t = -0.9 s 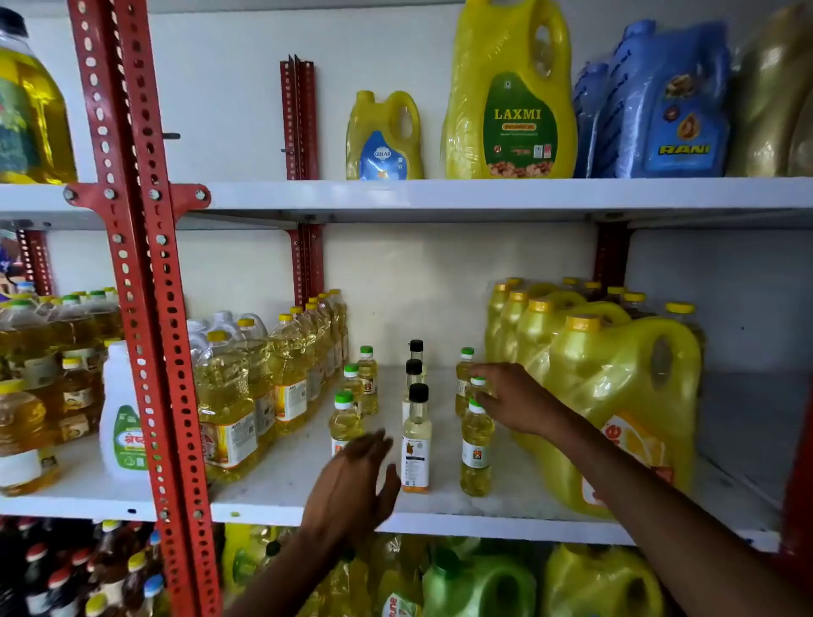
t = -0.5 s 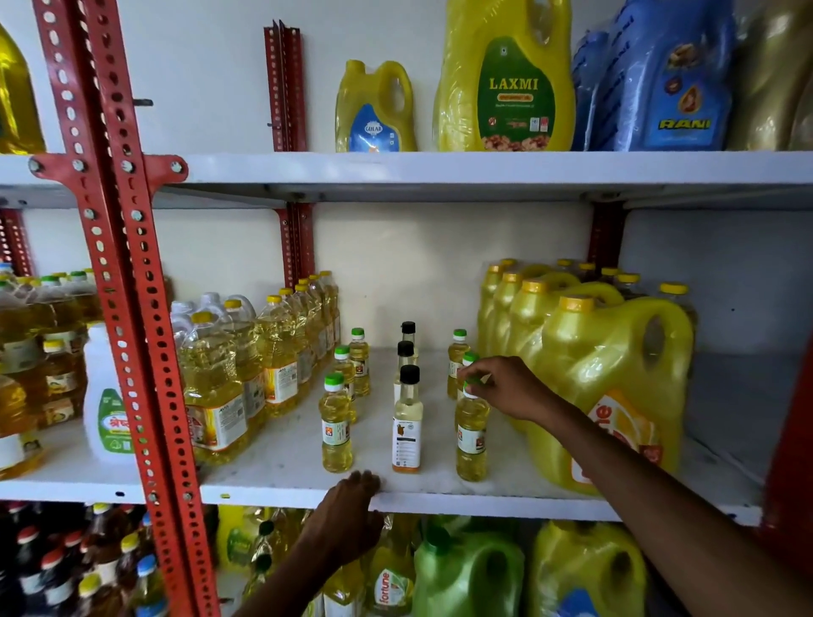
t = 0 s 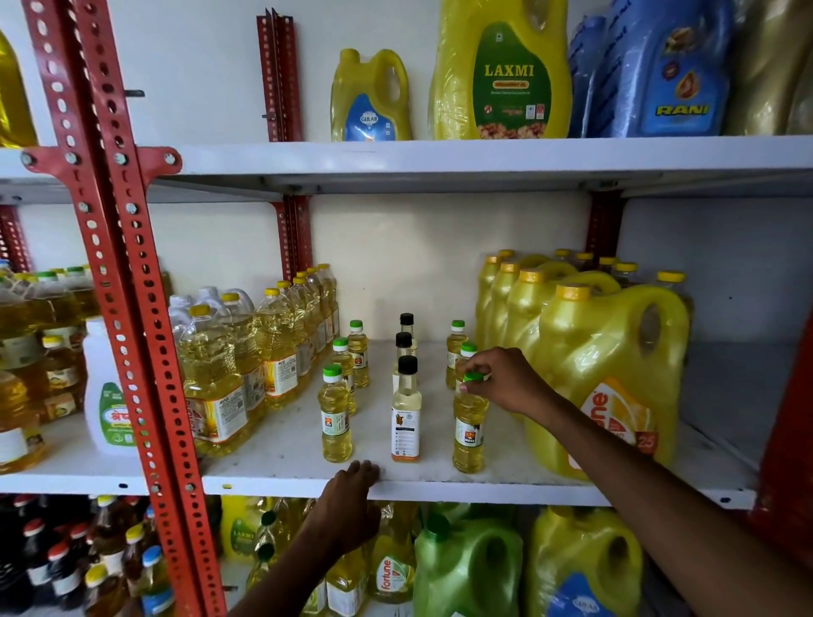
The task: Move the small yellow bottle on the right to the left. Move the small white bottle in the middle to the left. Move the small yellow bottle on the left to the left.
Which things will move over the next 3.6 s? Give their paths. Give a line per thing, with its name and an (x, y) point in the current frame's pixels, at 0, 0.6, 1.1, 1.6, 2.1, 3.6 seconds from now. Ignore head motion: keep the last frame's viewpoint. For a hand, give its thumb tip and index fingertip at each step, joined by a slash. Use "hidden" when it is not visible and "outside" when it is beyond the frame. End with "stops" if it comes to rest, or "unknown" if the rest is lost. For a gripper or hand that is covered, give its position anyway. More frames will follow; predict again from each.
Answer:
small white-labelled bottle with black cap: (405, 415) (405, 415) (405, 415) (395, 418) (396, 425) (395, 435)
left hand: (377, 506)/(378, 457) (377, 507)/(379, 456) (361, 512)/(366, 456) (359, 516)/(365, 457) (359, 516)/(364, 455) (273, 503)/(280, 455)
right hand: (462, 391)/(463, 370) (466, 395)/(467, 375) (413, 372)/(394, 349) (378, 380)/(387, 354) (386, 385)/(387, 369) (307, 387)/(317, 365)

